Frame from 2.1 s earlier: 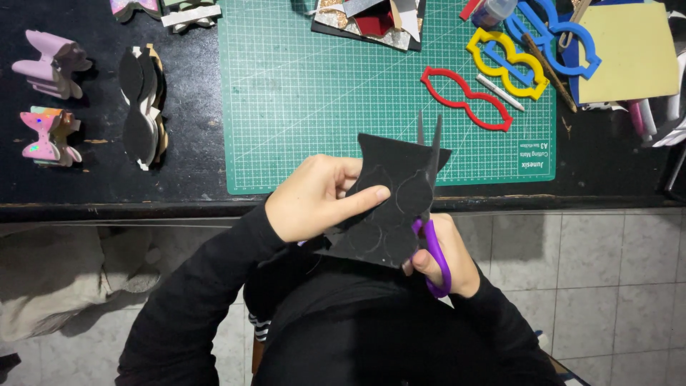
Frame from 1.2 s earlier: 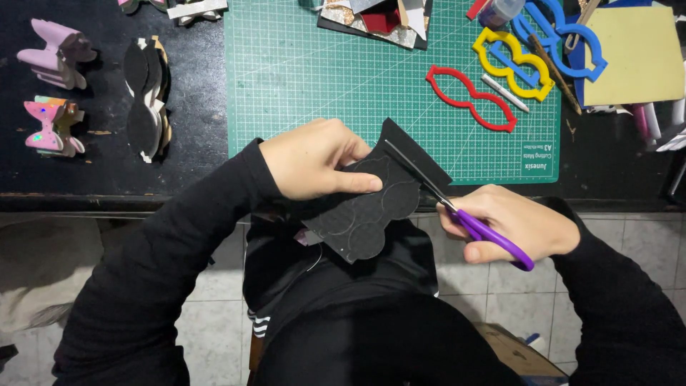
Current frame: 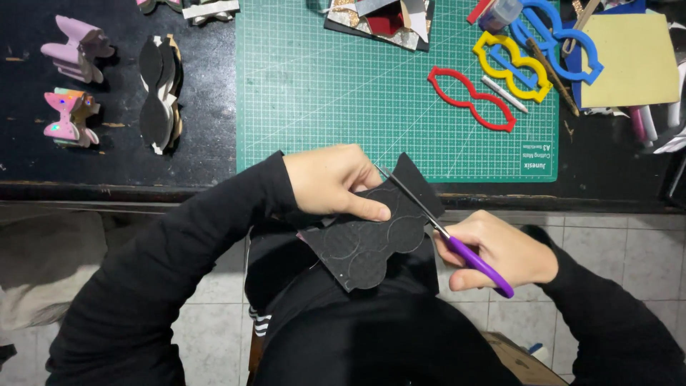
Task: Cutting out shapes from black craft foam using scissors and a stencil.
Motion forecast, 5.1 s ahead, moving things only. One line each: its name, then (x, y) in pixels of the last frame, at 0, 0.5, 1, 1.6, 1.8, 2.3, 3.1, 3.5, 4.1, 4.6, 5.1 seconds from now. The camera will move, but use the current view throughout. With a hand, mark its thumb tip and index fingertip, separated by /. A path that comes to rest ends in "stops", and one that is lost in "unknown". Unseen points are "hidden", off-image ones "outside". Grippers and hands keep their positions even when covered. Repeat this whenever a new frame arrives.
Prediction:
purple-handled scissors: (443, 232) (437, 235) (431, 233) (470, 212) (467, 178) (449, 140) (459, 177) (436, 224) (407, 222) stops
black foam sheet with traced outlines: (370, 231) (367, 234) (364, 240) (343, 234) (350, 217) (357, 200) (357, 155) (350, 148) (366, 149) stops
left hand: (386, 219)/(334, 195) (385, 223)/(347, 218) (387, 228)/(349, 222) (354, 221)/(340, 202) (357, 203)/(354, 183) (398, 179)/(394, 144) (377, 199)/(349, 198) (372, 186)/(348, 192) (381, 194)/(336, 202) stops
right hand: (453, 290)/(470, 261) (443, 292)/(463, 266) (430, 287)/(453, 263) (467, 263)/(477, 245) (435, 208)/(463, 202) (409, 185)/(439, 173) (399, 187)/(427, 189) (420, 273)/(423, 245) (406, 279)/(402, 248) (411, 279)/(402, 249) (405, 275)/(408, 254)

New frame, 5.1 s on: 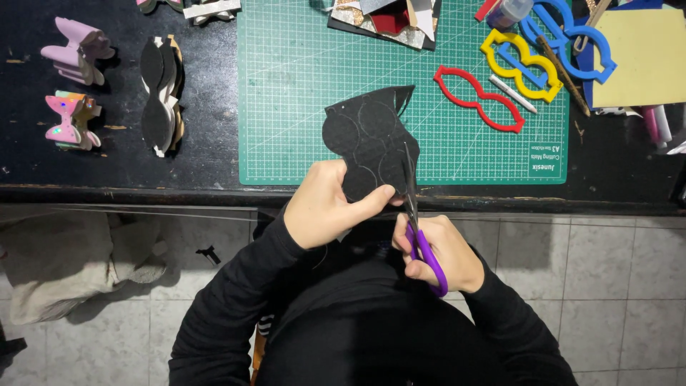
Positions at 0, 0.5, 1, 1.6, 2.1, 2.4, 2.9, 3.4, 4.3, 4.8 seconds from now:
left hand: (387, 193)/(337, 202) (391, 181)/(345, 198) (402, 177)/(370, 205) (404, 180)/(393, 212) (400, 179)/(367, 207) (400, 177)/(379, 183) (404, 178)/(393, 151) (402, 182)/(390, 138) (401, 187)/(385, 140) (399, 190)/(387, 136)
right hand: (410, 273)/(413, 251) (402, 272)/(414, 249) (404, 264)/(390, 238) (405, 263)/(386, 236) (410, 266)/(403, 247) (401, 266)/(399, 246) (414, 263)/(398, 238) (417, 265)/(407, 247) (417, 269)/(406, 245) (420, 271)/(418, 252)

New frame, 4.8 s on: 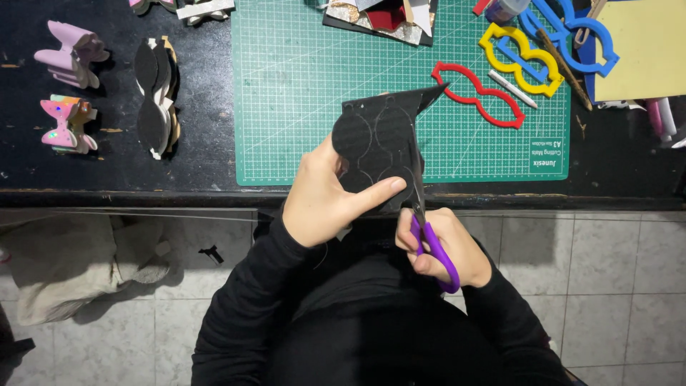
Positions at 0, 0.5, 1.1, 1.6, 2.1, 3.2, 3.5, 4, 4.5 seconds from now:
purple-handled scissors: (420, 214) (423, 211) (426, 211) (427, 212) (432, 216) (423, 214) (424, 220) (424, 224) (420, 230)
black foam sheet with traced outlines: (378, 148) (393, 151) (396, 149) (401, 156) (404, 159) (404, 160) (405, 162) (404, 159) (395, 159)
left hand: (397, 186)/(385, 130) (406, 187)/(378, 105) (404, 190)/(387, 100) (406, 201)/(396, 107) (405, 203)/(400, 107) (400, 176)/(392, 103) (400, 178)/(392, 102) (401, 175)/(391, 100) (403, 170)/(391, 116)
right hand: (419, 268)/(420, 248) (426, 268)/(419, 241) (431, 268)/(432, 245) (440, 275)/(430, 243) (443, 275)/(444, 244) (418, 260)/(400, 238) (417, 258)/(387, 228) (409, 253)/(406, 235) (398, 257)/(407, 238)

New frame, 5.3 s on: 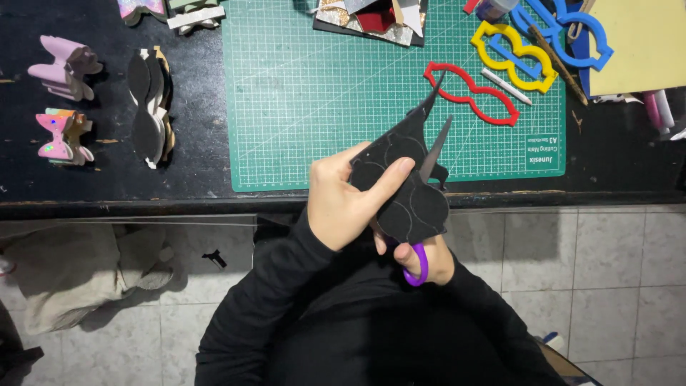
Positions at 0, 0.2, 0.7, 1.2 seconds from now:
left hand: (408, 166)/(403, 154) (406, 165)/(403, 156) (407, 165)/(401, 162) (403, 164)/(399, 171)

